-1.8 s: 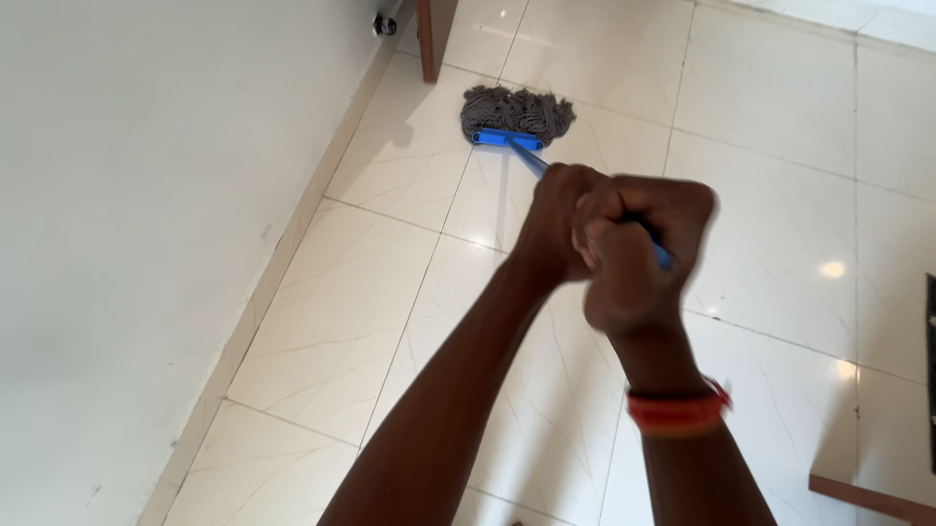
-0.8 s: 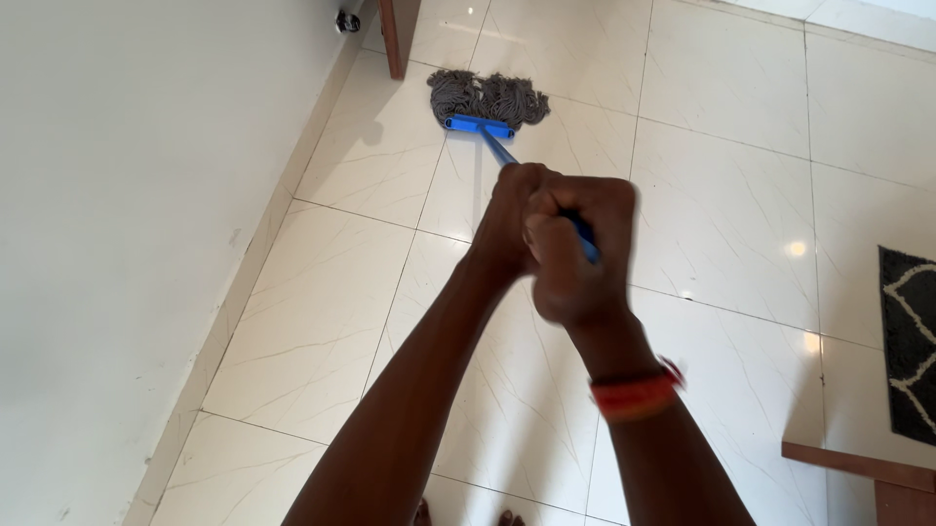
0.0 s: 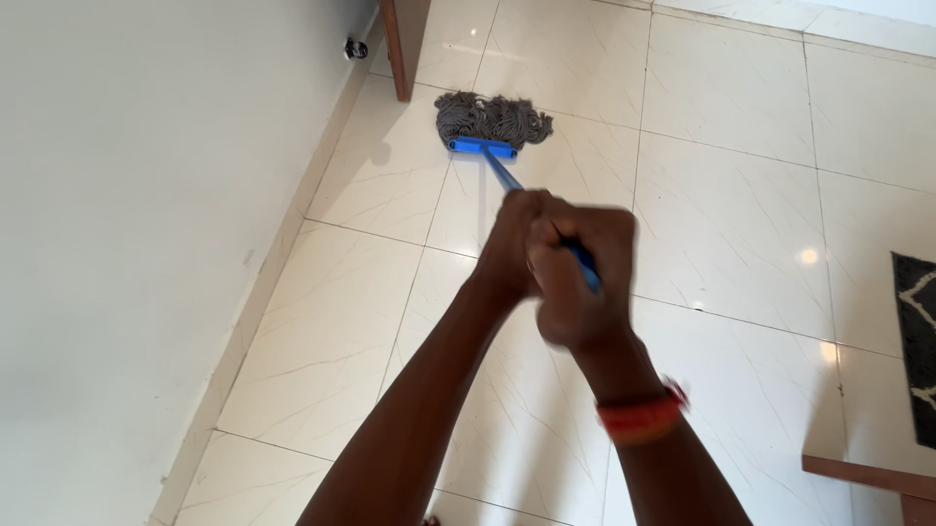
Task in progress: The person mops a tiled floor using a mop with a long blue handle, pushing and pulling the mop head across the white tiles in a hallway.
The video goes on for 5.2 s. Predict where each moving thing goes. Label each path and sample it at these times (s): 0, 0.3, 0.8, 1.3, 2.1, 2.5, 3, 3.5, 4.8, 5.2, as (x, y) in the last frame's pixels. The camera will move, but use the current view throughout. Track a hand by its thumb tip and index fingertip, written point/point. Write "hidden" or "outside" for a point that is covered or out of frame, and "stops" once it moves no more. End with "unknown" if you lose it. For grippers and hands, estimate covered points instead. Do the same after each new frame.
blue-handled mop with grey strings: (505, 177) (506, 162) (494, 175) (498, 162) (507, 175) (512, 174) (505, 174) (500, 177) (506, 188) (495, 200)
left hand: (574, 247)/(546, 232) (591, 255)/(572, 203) (561, 265)/(534, 250) (567, 228)/(533, 217) (584, 245)/(550, 237) (583, 257)/(552, 243) (584, 261)/(548, 248) (569, 269)/(536, 254) (599, 283)/(566, 279) (568, 293)/(533, 290)
right hand: (552, 252)/(562, 276) (595, 236)/(594, 258) (557, 277)/(561, 296) (554, 226)/(552, 252) (587, 244)/(581, 266) (586, 265)/(583, 286) (584, 269)/(581, 292) (567, 275)/(567, 291) (586, 309)/(588, 327) (543, 322)/(553, 334)

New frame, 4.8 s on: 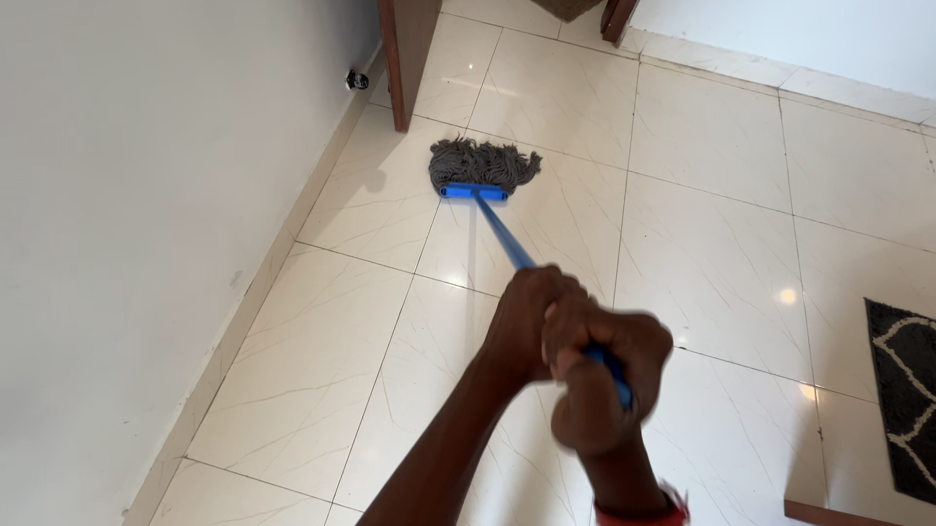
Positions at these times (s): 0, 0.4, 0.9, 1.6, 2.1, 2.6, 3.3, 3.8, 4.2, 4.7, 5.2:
blue-handled mop with grey strings: (509, 243) (498, 252) (497, 225) (497, 221) (501, 222) (505, 237) (532, 273) (608, 360) (637, 318) (646, 340) (704, 377)
left hand: (593, 335)/(562, 329) (563, 342)/(530, 338) (555, 304)/(524, 300) (550, 303)/(526, 296) (569, 308)/(538, 295) (590, 342)/(569, 319) (608, 391)/(560, 366) outside (710, 475)/(681, 454) outside/(660, 485) outside
right hand: (580, 360)/(582, 377) (540, 369)/(548, 382) (532, 318)/(535, 331) (532, 315)/(535, 327) (557, 315)/(558, 329) (578, 353)/(581, 371) (588, 448)/(609, 461) outside (751, 493)/(744, 514) outside outside

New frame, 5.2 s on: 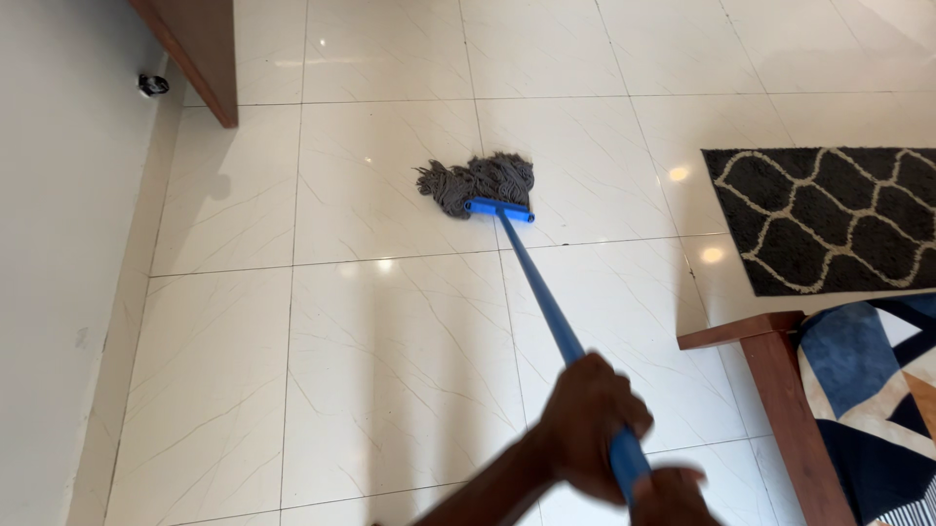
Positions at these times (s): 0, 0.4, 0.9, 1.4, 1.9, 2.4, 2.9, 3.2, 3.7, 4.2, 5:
blue-handled mop with grey strings: (544, 297) (543, 229) (549, 238) (561, 239) (556, 193) (537, 199) (522, 157) (538, 129) (569, 67) (570, 6) outside
left hand: (635, 477)/(606, 448) (625, 324)/(595, 314) (631, 341)/(599, 341) (656, 335)/(617, 334) (638, 264)/(601, 251) (610, 282)/(579, 262) (602, 242)/(570, 238) (615, 213)/(588, 204) (620, 151)/(607, 142) (610, 87)/(595, 78) (603, 1)/outside
right hand: (664, 464)/(661, 481) (638, 367)/(624, 385) (647, 366)/(633, 392) (688, 414)/(686, 423) (659, 272)/(642, 300) (618, 288)/(606, 311) (600, 234)/(593, 267) (635, 192)/(623, 204) (644, 113)/(632, 123) (636, 34)/(630, 46) outside

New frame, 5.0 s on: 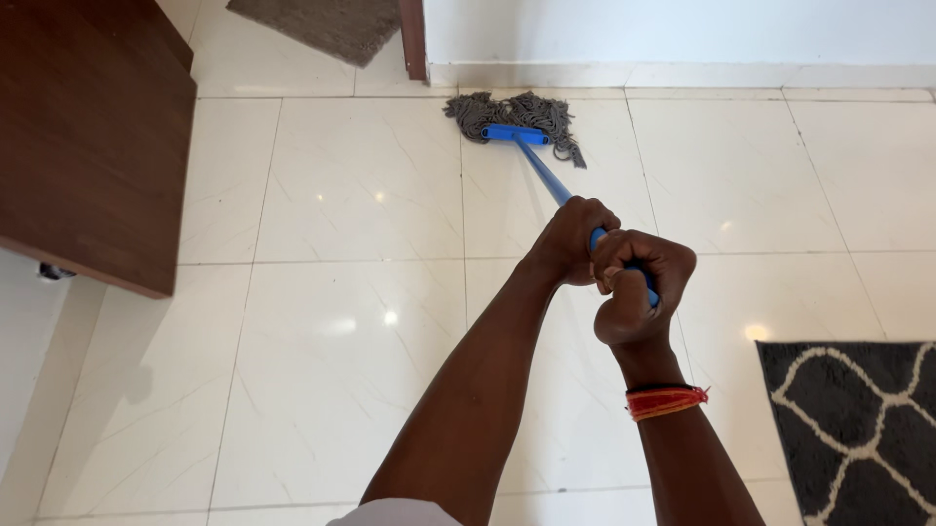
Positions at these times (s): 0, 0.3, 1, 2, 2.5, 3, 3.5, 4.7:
blue-handled mop with grey strings: (551, 181) (552, 126) (545, 79) (573, 209) (592, 262) (596, 290) (602, 283) (599, 225)
left hand: (608, 259)/(592, 248) (613, 204)/(597, 196) (629, 150)/(606, 141) (621, 290)/(604, 282) (647, 332)/(630, 325) (658, 358)/(637, 351) (682, 350)/(653, 342) (670, 293)/(647, 284)
right hand: (627, 281)/(618, 288) (627, 201)/(626, 213) (661, 88)/(653, 111) (646, 315)/(656, 314) (690, 380)/(693, 387) (699, 414)/(698, 422) (725, 391)/(713, 403) (708, 314)/(704, 320)

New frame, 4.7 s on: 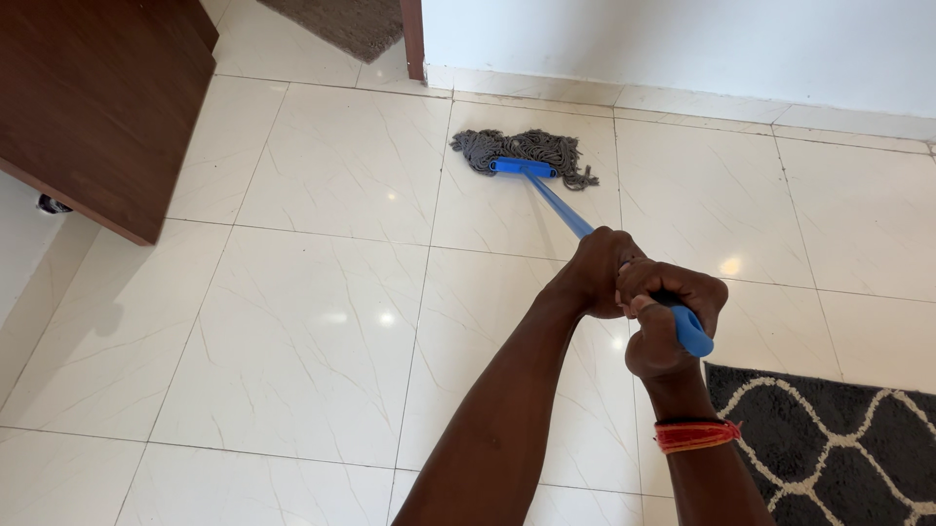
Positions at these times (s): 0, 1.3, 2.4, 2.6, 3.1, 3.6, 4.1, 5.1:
blue-handled mop with grey strings: (567, 215) (572, 341) outside outside outside outside (568, 491) (568, 512)
left hand: (637, 298)/(615, 285) (633, 427)/(612, 412) outside outside outside outside outside outside
right hand: (648, 308)/(645, 315) (657, 508)/(654, 516) outside outside outside outside outside outside

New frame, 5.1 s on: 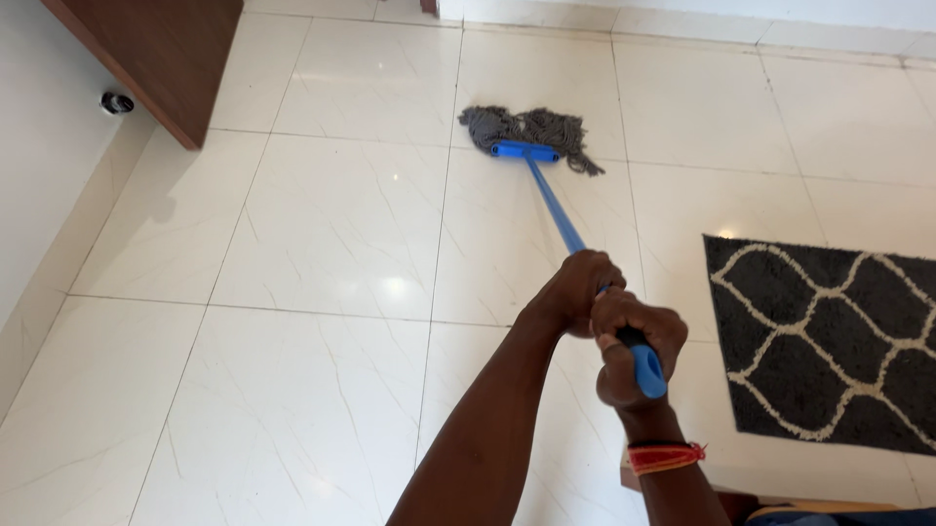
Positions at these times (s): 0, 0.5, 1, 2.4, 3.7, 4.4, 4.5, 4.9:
blue-handled mop with grey strings: (560, 219) (566, 228) (562, 225) (535, 332) (515, 388) (520, 420) (521, 421) (521, 392)
left hand: (605, 310)/(590, 297) (605, 318)/(593, 300) (613, 317)/(597, 301) (595, 370)/(584, 354) (585, 435)/(575, 409) (595, 471)/(587, 446) (598, 472)/(591, 450) (582, 433)/(576, 414)
right hand: (611, 346)/(623, 349) (617, 349)/(624, 357) (616, 339)/(619, 354) (533, 448)/(543, 450) outside outside outside (524, 524)/(538, 525)

